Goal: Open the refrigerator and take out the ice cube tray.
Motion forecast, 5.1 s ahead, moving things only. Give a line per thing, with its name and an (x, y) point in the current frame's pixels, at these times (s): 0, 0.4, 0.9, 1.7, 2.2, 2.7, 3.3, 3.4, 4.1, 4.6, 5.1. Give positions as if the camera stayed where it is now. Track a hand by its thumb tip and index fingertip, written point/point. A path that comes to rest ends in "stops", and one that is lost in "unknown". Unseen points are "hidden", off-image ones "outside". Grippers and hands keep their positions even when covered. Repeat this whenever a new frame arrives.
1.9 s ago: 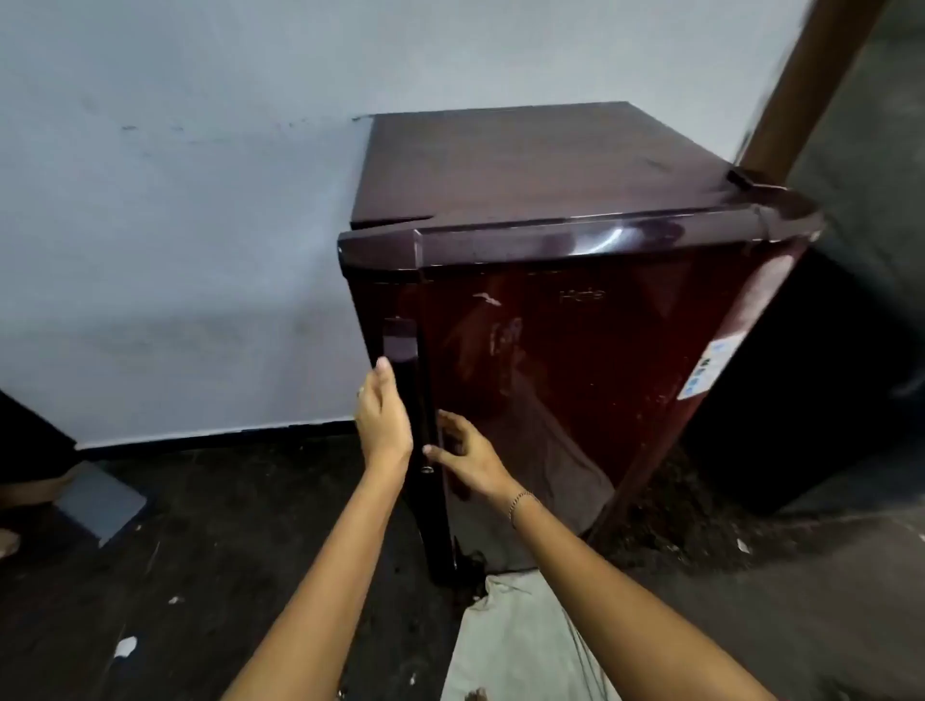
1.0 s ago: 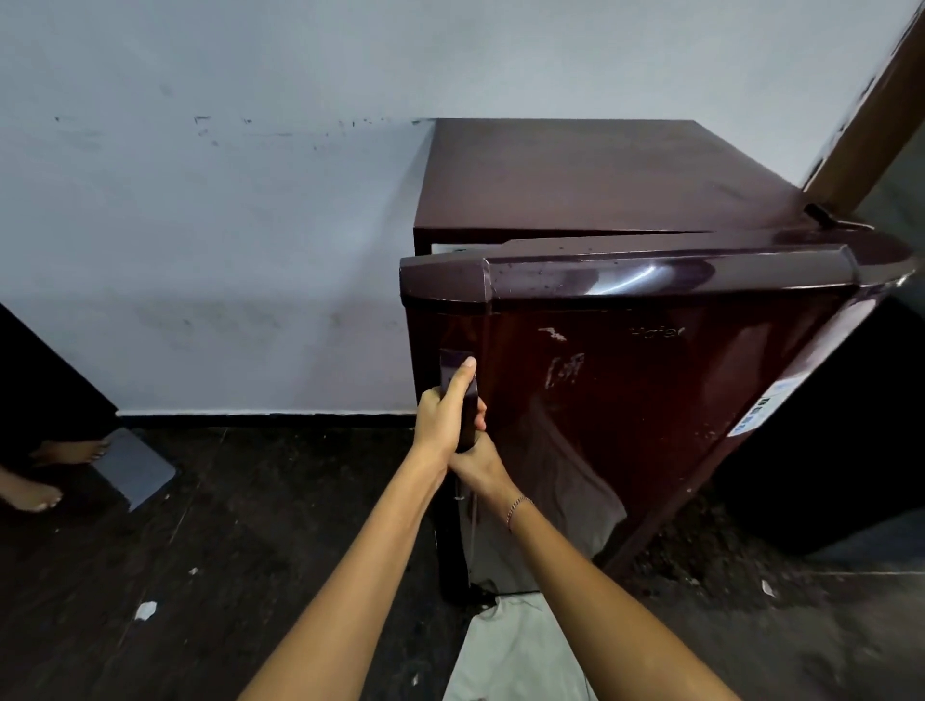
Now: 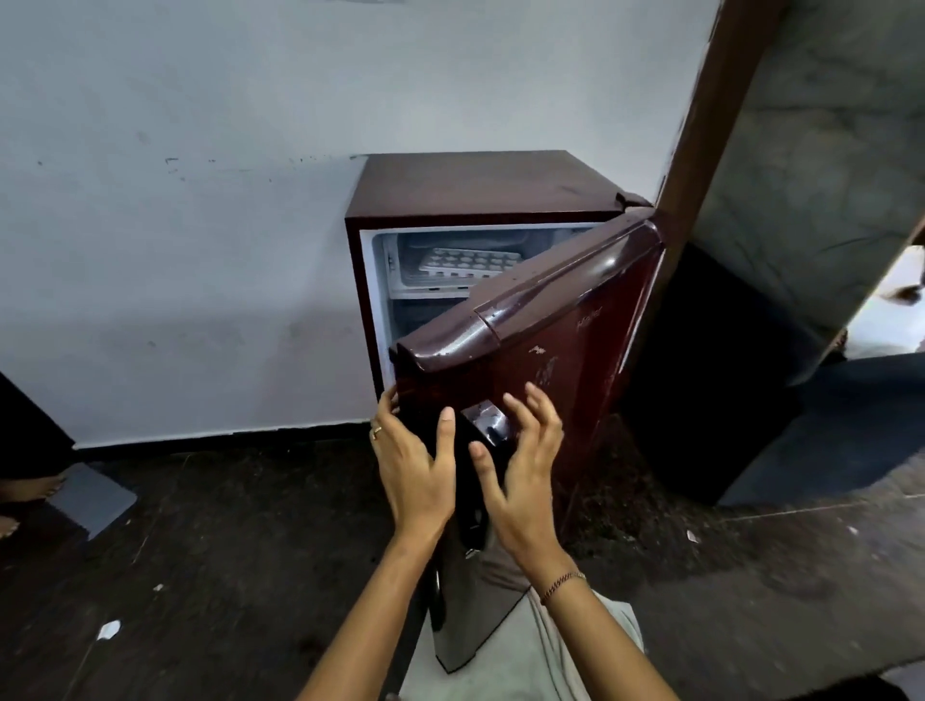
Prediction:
maroon refrigerator door: (542, 426) (559, 453) (629, 459) (670, 472) (673, 447) stops
left hand: (450, 411)/(399, 383) (518, 481)/(497, 408) (727, 433)/(720, 393) (879, 461)/(868, 395) (577, 418)/(558, 385) (468, 359)/(456, 343) (448, 309)/(434, 298) (450, 299)/(434, 287) (452, 261)/(432, 250) (449, 262)/(430, 266) (448, 282)/(429, 282)
right hand: (476, 437)/(505, 394) (527, 439)/(551, 389) (757, 440)/(776, 403) (914, 453)/(907, 426) (614, 442)/(605, 428) (493, 372)/(492, 367) (491, 317)/(495, 315) (496, 305)/(506, 300) (504, 269)/(525, 260) (507, 264)/(520, 257) (514, 286)/(526, 276)

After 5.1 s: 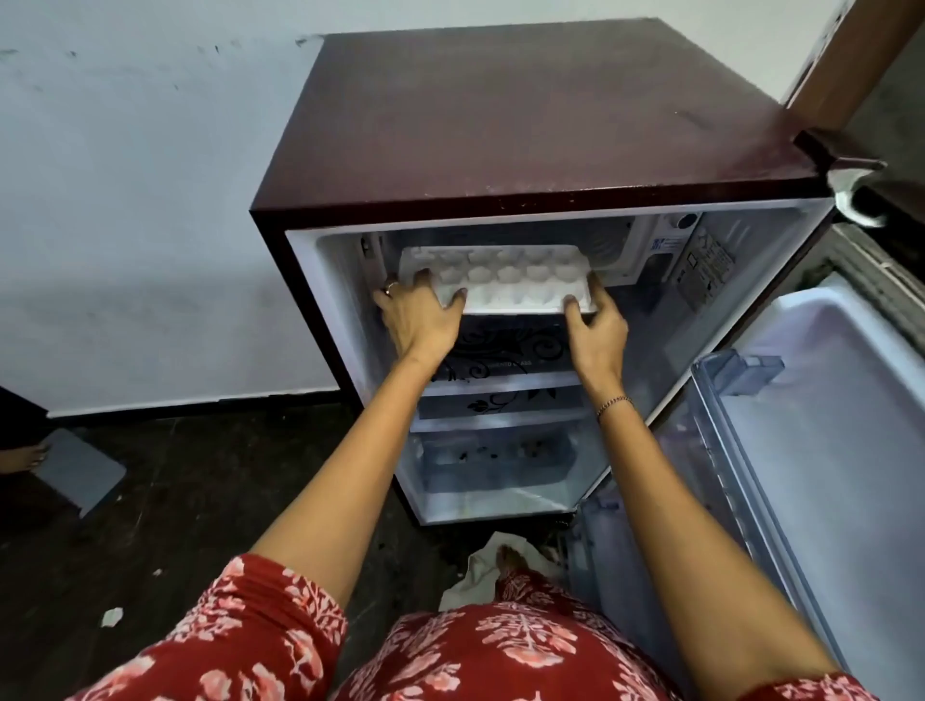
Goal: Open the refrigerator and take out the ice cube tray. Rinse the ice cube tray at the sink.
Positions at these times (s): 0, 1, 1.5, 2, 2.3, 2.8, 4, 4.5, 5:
white ice cube tray: (497, 279) (456, 528) outside outside outside outside hidden hidden hidden
left hand: (460, 288)/(429, 282) (408, 557)/(370, 514) outside outside outside outside unknown
right hand: (570, 298)/(589, 275) (538, 550)/(562, 517) outside outside outside outside unknown

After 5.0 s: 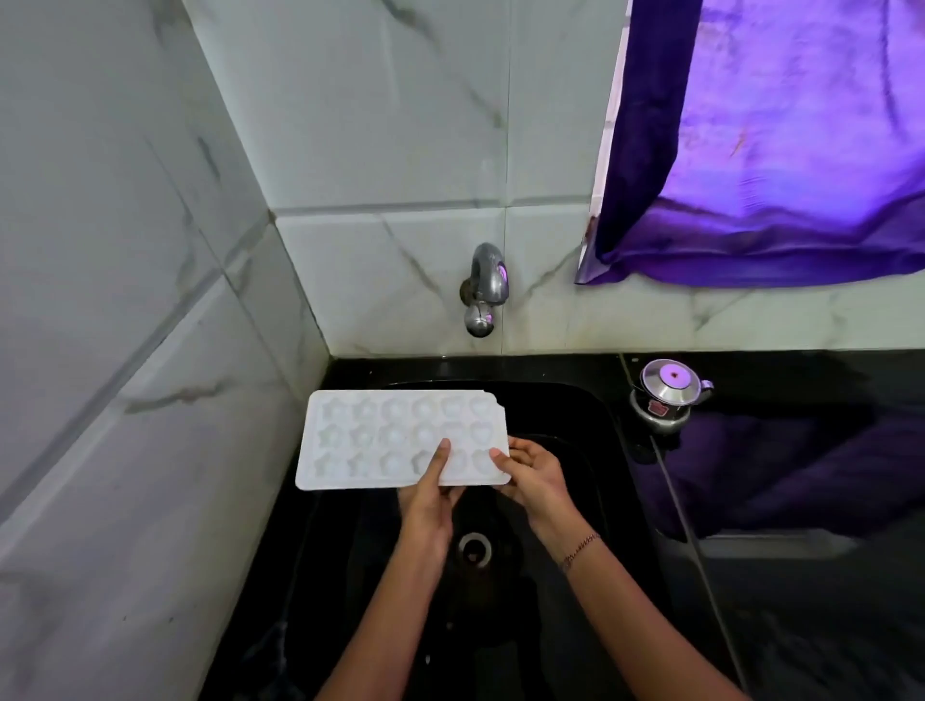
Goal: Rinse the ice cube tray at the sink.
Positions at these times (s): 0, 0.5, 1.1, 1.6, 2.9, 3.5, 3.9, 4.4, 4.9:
white ice cube tray: (403, 438) (418, 429) (422, 429) (415, 437) (426, 405) (423, 401) (429, 387) (416, 378) (428, 358)
left hand: (452, 441)/(433, 433) (457, 432)/(431, 423) (461, 429)/(431, 421) (444, 435)/(428, 433) (435, 419)/(415, 410) (433, 415)/(416, 409) (440, 401)/(423, 394) (429, 391)/(412, 386) (440, 372)/(419, 369)
right hand: (491, 453)/(499, 443) (474, 301)/(476, 309) (465, 299)/(479, 316) (497, 398)/(478, 417) (486, 384)/(496, 379) (484, 406)/(498, 386) (482, 428)/(499, 372) (487, 406)/(490, 359) (495, 387)/(504, 362)

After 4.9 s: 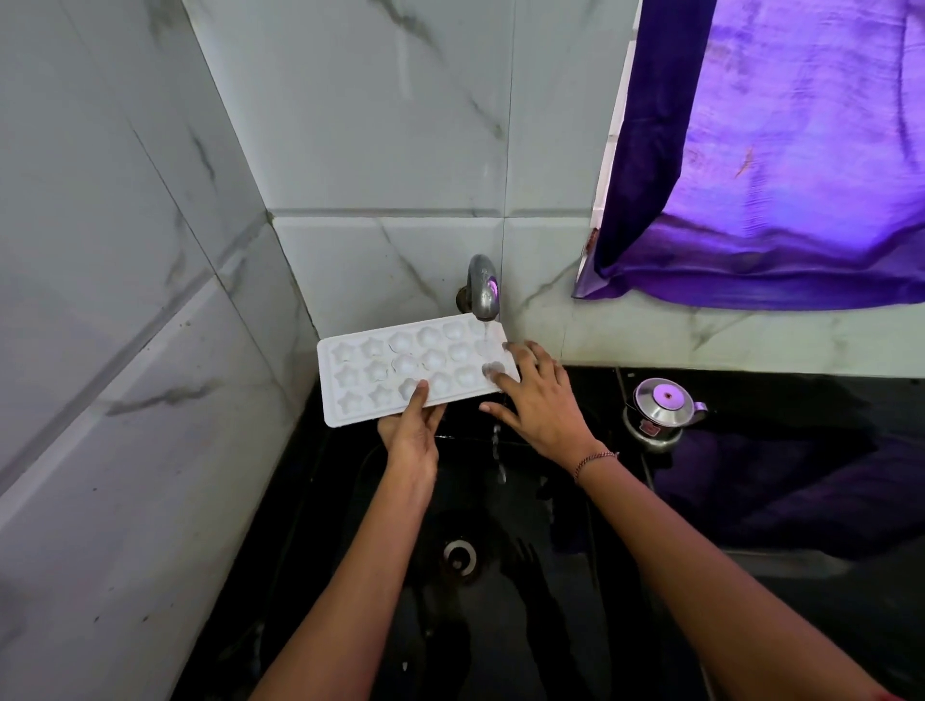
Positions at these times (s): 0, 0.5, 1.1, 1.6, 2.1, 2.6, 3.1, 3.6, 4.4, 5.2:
white ice cube tray: (418, 369) (416, 368) (422, 403) (437, 418) (442, 415) (438, 401) (435, 406) (442, 396) (438, 375) (436, 371)
left hand: (429, 383)/(408, 378) (425, 383)/(404, 377) (433, 422)/(410, 412) (447, 445)/(419, 433) (451, 433)/(430, 418) (429, 420)/(419, 408) (428, 425)/(412, 415) (435, 415)/(421, 409) (434, 397)/(417, 384) (434, 393)/(410, 380)
right hand: (483, 402)/(495, 375) (477, 405)/(489, 382) (489, 450)/(504, 434) (485, 457)/(503, 433) (493, 411)/(490, 395) (489, 390)/(486, 375) (489, 397)/(483, 376) (464, 439)/(486, 390) (500, 397)/(502, 369) (485, 392)/(492, 372)

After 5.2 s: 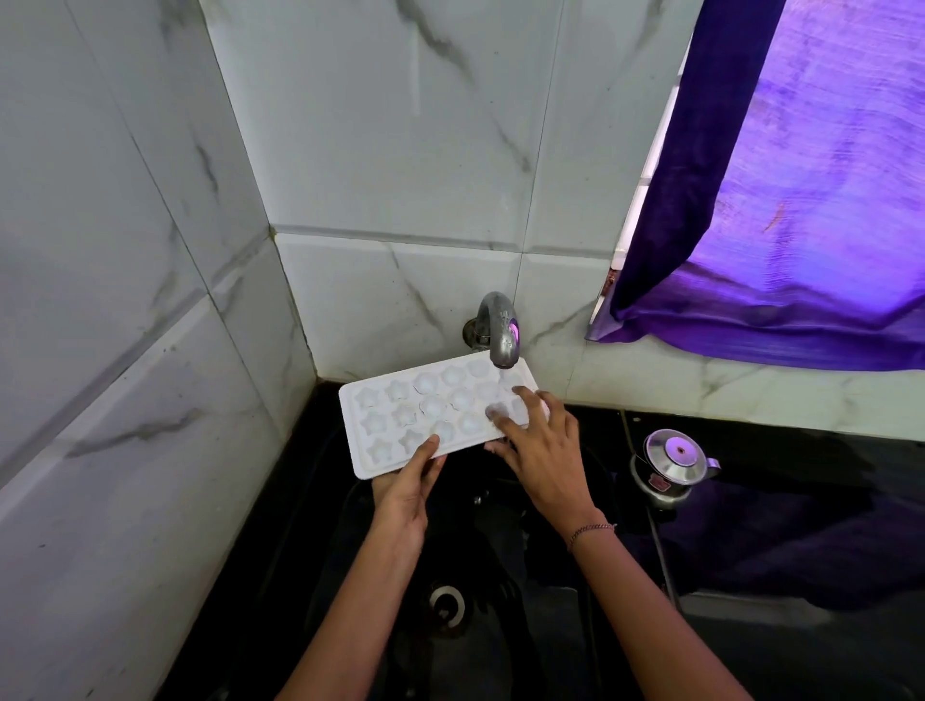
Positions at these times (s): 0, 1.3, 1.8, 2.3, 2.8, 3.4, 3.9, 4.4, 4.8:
white ice cube tray: (441, 412) (464, 457) (466, 455) (462, 448) (465, 427) (468, 422) (463, 408) (464, 408) (458, 415)
left hand: (437, 438)/(411, 421) (458, 490)/(440, 479) (460, 486)/(437, 465) (454, 479)/(432, 458) (456, 454)/(434, 436) (460, 450)/(442, 440) (455, 434)/(436, 423) (456, 434)/(437, 425) (446, 441)/(428, 432)
right hand: (492, 439)/(499, 416) (516, 461)/(493, 438) (519, 454)/(498, 438) (518, 452)/(493, 424) (497, 437)/(495, 430) (487, 434)/(492, 422) (485, 449)/(500, 427) (482, 441)/(498, 425) (474, 457)/(481, 442)

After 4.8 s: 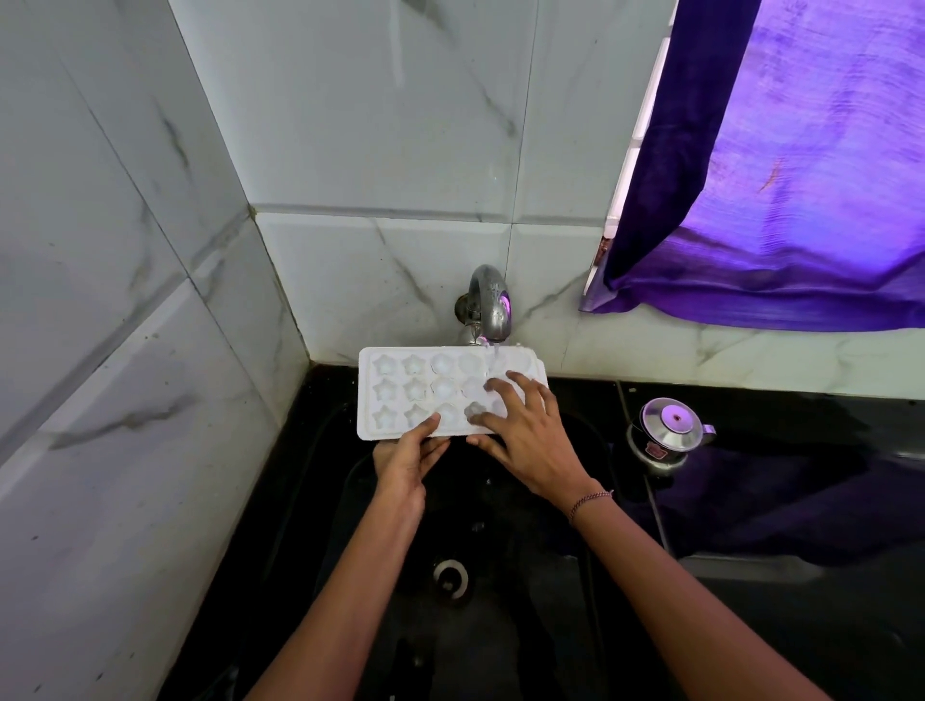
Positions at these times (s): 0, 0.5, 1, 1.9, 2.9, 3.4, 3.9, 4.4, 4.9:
white ice cube tray: (452, 392) (454, 416) (452, 440) (464, 468) (481, 440) (480, 446) (505, 442) (503, 450) (496, 450)
left hand: (441, 418)/(423, 410) (444, 439)/(421, 433) (419, 417)/(405, 411) (449, 483)/(443, 469) (459, 447)/(454, 437) (460, 452)/(453, 443) (484, 443)/(480, 430) (484, 451)/(481, 439) (474, 453)/(471, 441)
right hand: (470, 433)/(477, 418) (494, 437)/(504, 420) (490, 432)/(498, 455) (490, 450)/(484, 431) (490, 431)/(485, 418) (480, 431)/(485, 422) (482, 423)/(494, 420) (475, 431)/(488, 426) (465, 435)/(476, 421)

